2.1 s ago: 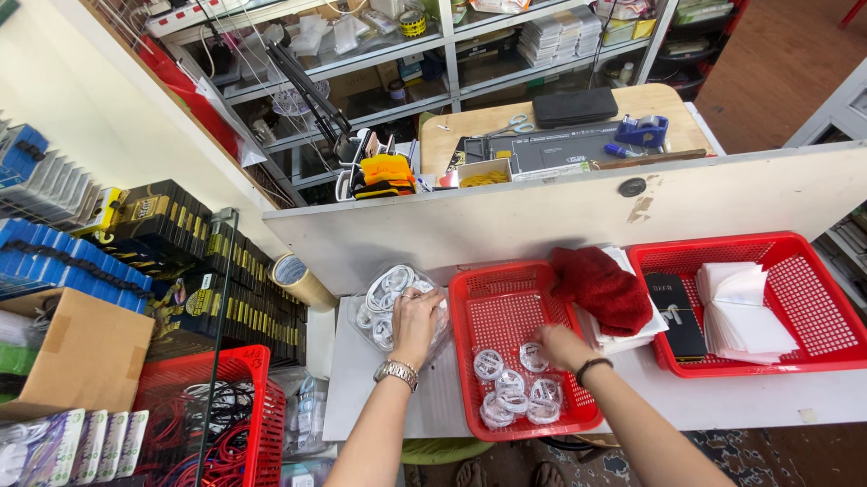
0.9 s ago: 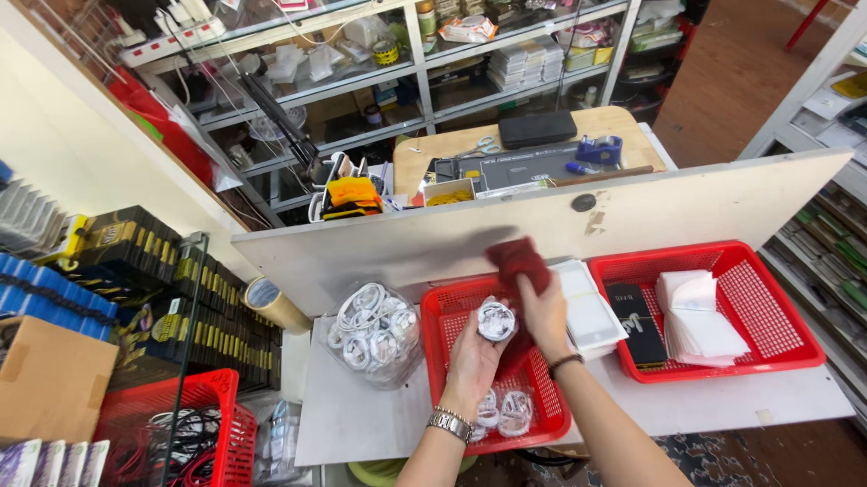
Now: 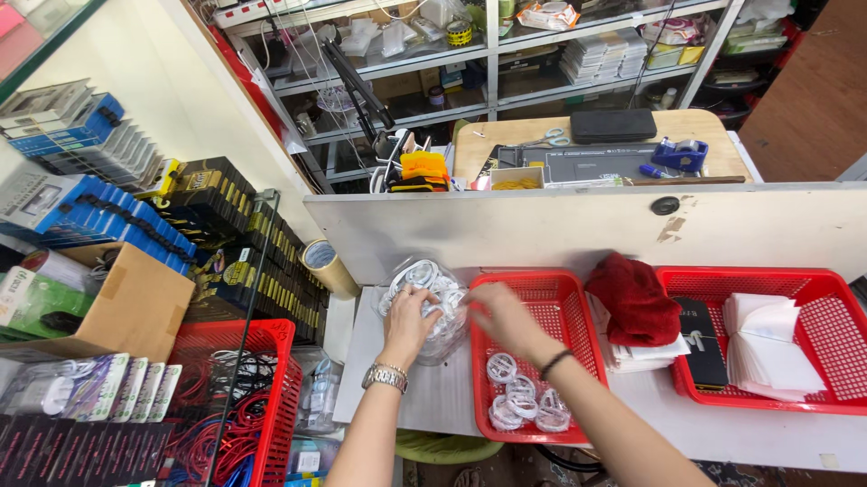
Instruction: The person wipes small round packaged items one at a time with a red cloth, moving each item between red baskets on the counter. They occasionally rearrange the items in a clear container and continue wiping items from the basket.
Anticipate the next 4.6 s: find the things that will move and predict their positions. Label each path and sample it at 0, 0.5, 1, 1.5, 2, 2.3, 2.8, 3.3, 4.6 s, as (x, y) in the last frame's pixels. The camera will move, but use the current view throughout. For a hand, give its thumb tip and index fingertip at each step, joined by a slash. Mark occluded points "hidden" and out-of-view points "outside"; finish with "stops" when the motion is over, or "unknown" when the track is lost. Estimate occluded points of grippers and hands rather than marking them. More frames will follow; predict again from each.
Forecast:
red cloth: (634, 300) (634, 300) (634, 300) (579, 282) (558, 311) (565, 274) (635, 304) (635, 304) (579, 290)
wrapped white cable coil: (501, 367) (501, 367) (513, 356) (543, 319) (535, 312) (545, 324) (423, 317) hidden hidden
wrapped white cable coil: (520, 390) (520, 390) (520, 390) (520, 390) (520, 390) (520, 390) (520, 390) (520, 390) (568, 305)
left hand: (440, 310)/(432, 300) (429, 316)/(428, 314) (512, 344)/(505, 325) (518, 302)/(541, 297) (524, 294)/(529, 291) (527, 299)/(552, 299) (418, 308)/(411, 298) (409, 320)/(407, 303) (522, 304)/(532, 290)
right hand: (476, 316)/(469, 303) (488, 299)/(482, 290) (516, 352)/(514, 339) (571, 312)/(590, 283) (564, 297)/(562, 282) (563, 286)/(580, 265) (494, 298)/(498, 276) (423, 317)/(421, 309) (581, 278)/(589, 266)

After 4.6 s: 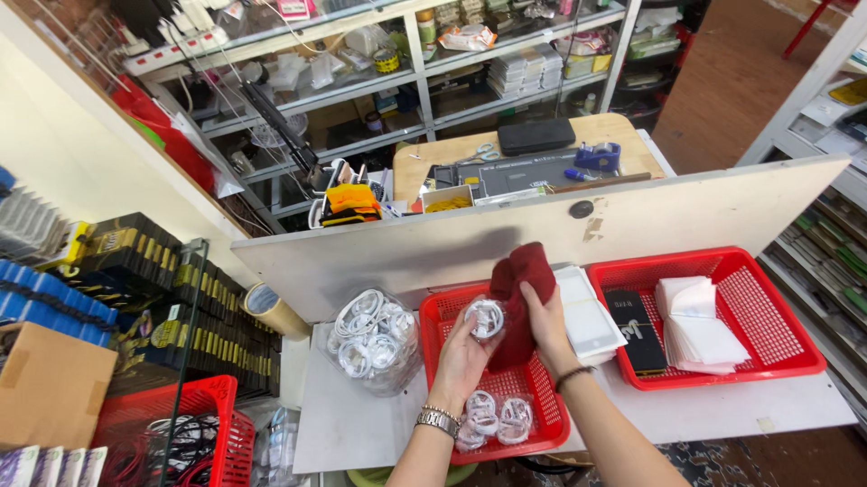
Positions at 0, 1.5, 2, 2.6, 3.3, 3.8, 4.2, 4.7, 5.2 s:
red cloth: (522, 295) (576, 297) (576, 297) (521, 296) (488, 281) (552, 262) (560, 295) stops
wrapped white cable coil: (484, 319) (357, 326) hidden hidden hidden hidden hidden hidden hidden
wrapped white cable coil: (480, 406) (480, 406) (480, 406) (480, 333) (482, 321) (482, 320) (414, 319) (358, 334) hidden
left hand: (473, 316)/(481, 301) (397, 351)/(384, 325) (482, 369)/(480, 362) (478, 330)/(473, 317) (463, 287)/(489, 282) (471, 295)/(493, 277) (395, 293)/(398, 276) (373, 350)/(360, 335) (483, 355)/(486, 345)
right hand: (523, 283)/(530, 270) (402, 336)/(399, 324) (501, 264)/(503, 254) (532, 307)/(541, 284) (486, 295)/(503, 279) (547, 290)/(570, 261) (426, 310)/(421, 297) (365, 320)/(354, 311) (498, 261)/(505, 250)

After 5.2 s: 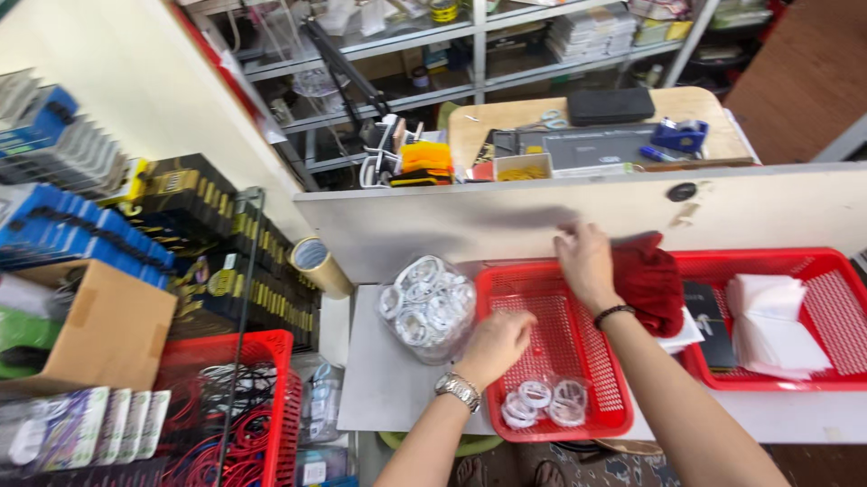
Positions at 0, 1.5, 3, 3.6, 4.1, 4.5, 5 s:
red cloth: (649, 284) (555, 241) (648, 296) (621, 294) (574, 284) (584, 256) (571, 265)
wrapped white cable coil: (534, 394) (544, 279) (433, 290) hidden hidden hidden hidden
wrapped white cable coil: (569, 395) (569, 395) hidden (574, 402) (539, 308) (538, 279) (536, 265)
wrapped white cable coil: (566, 413) (566, 413) hidden (569, 416) (542, 328) (544, 302) (537, 285)
left hand: (526, 333)/(530, 323) (515, 250)/(536, 245) (435, 291)/(432, 290) (572, 414)/(576, 368) (535, 323)/(531, 300) (527, 295)/(525, 274) (508, 273)/(513, 255)
right hand: (552, 238)/(559, 227) (540, 252)/(550, 243) (454, 286)/(447, 283) (607, 306)/(632, 256) (588, 302)/(595, 270) (585, 244)/(598, 242) (571, 250)/(562, 238)

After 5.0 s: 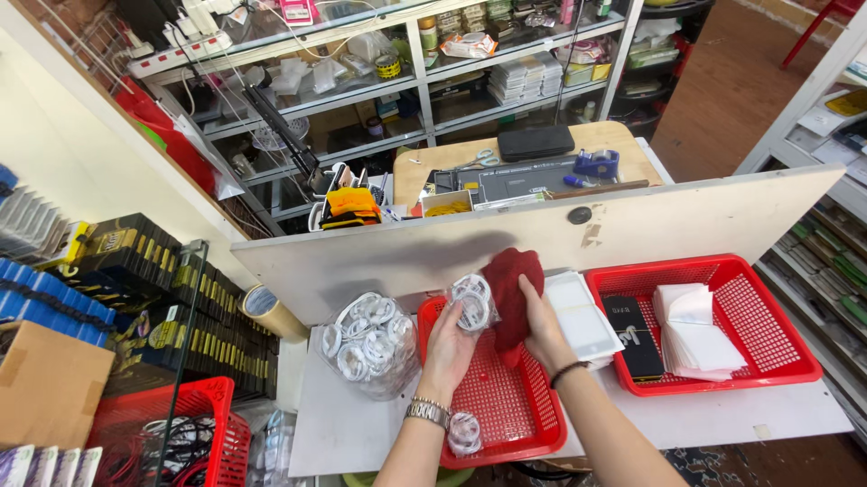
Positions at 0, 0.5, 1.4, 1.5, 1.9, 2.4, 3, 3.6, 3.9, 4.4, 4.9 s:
red cloth: (512, 291) (479, 273) (570, 313) stops
wrapped white cable coil: (471, 294) (448, 302) (496, 303) (502, 284) (531, 274) (517, 314) (502, 318) (460, 323) (418, 319) (390, 313) hidden
wrapped white cable coil: (471, 313) (462, 315) (495, 335) (485, 337) (482, 349) (489, 325) (453, 315) (433, 333) (390, 319) hidden hidden
left hand: (460, 303)/(465, 286) (444, 288)/(453, 282) (503, 308)/(510, 312) (492, 304)/(503, 310) (490, 313)/(502, 323) (511, 319)/(507, 316) (486, 315)/(471, 289) (431, 306)/(437, 299) (401, 309)/(384, 290) (399, 346)/(395, 322) (500, 400)/(499, 391)
right hand: (514, 277)/(508, 266) (473, 288)/(487, 266) (502, 298)/(498, 296) (510, 276)/(507, 275) (542, 275)/(540, 273) (524, 301)/(536, 273) (512, 314)/(514, 306) (469, 317)/(464, 309) (412, 322)/(411, 315) (396, 313)/(396, 305) (488, 279)/(485, 273)

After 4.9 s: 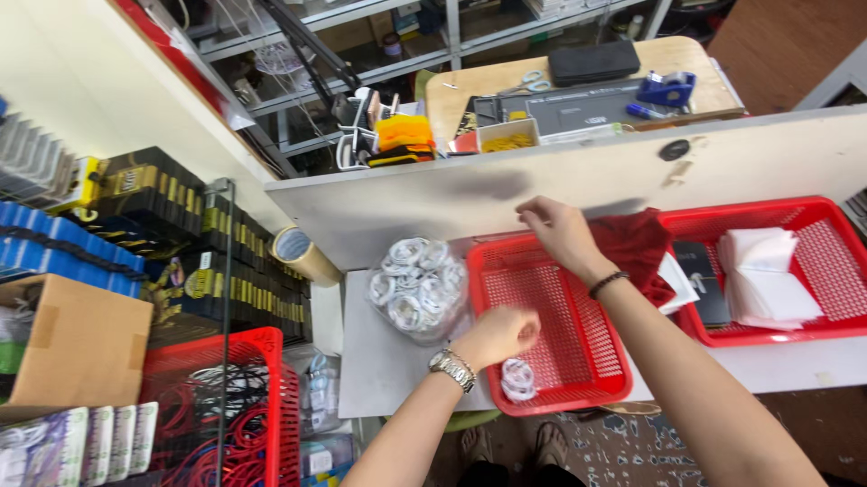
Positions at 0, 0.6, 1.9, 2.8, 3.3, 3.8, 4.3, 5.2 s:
red cloth: (633, 252) (589, 250) (542, 261) (520, 249) (555, 229) (534, 302) stops
wrapped white cable coil: (516, 375) (531, 322) hidden hidden (533, 254) (557, 242) (544, 268) (538, 253)
wrapped white cable coil: (519, 388) (513, 323) hidden hidden (531, 281) (496, 269) (523, 267) (509, 268)
left hand: (533, 342)/(532, 333) (510, 324)/(513, 306) (528, 273)/(527, 257) (488, 255)/(505, 242) (503, 265)/(509, 253) (475, 251)/(490, 241) (498, 249)/(499, 228) (490, 259)/(485, 256)
right hand: (526, 218)/(522, 212) (595, 267)/(596, 245) (547, 281)/(556, 251) (504, 268)/(527, 239) (544, 231)/(562, 226) (559, 219)/(544, 225) (517, 254)/(524, 253) (531, 227)/(512, 223)

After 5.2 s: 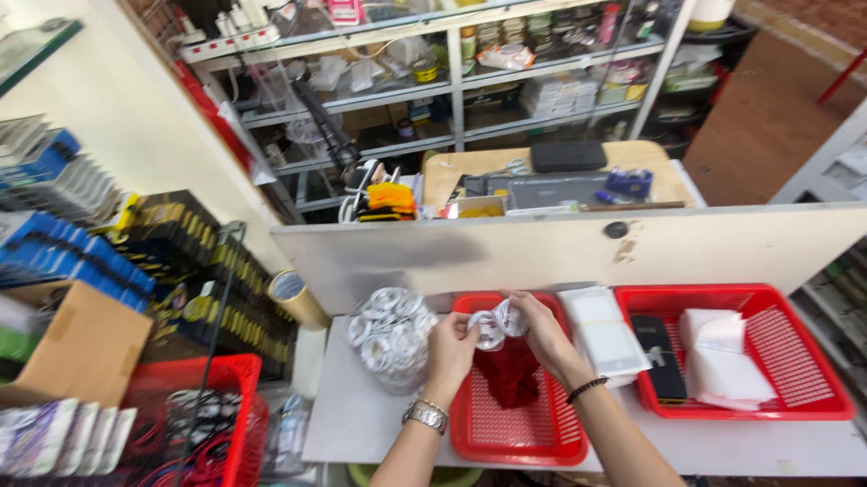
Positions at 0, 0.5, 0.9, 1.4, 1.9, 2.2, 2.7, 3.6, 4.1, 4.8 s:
clear container of coiled cables: (393, 338) (393, 338) (393, 338) (393, 338) (393, 338) (412, 339) (389, 348) outside outside outside
wrapped white cable coil: (511, 318) (418, 307) hidden hidden hidden hidden hidden hidden hidden hidden
wrapped white cable coil: (485, 330) (364, 324) hidden hidden hidden hidden hidden hidden hidden hidden
left hand: (477, 323)/(473, 320) (368, 315)/(358, 305) (412, 345)/(398, 307) (418, 346)/(413, 315) (414, 333)/(416, 306) (378, 327)/(358, 332) (358, 360)/(348, 345) outside outside outside
right hand: (516, 297)/(499, 292) (413, 306)/(415, 286) (413, 319)/(405, 286) (427, 336)/(425, 303) (435, 324)/(428, 294) (451, 292)/(450, 294) (423, 306)/(413, 302) outside outside outside

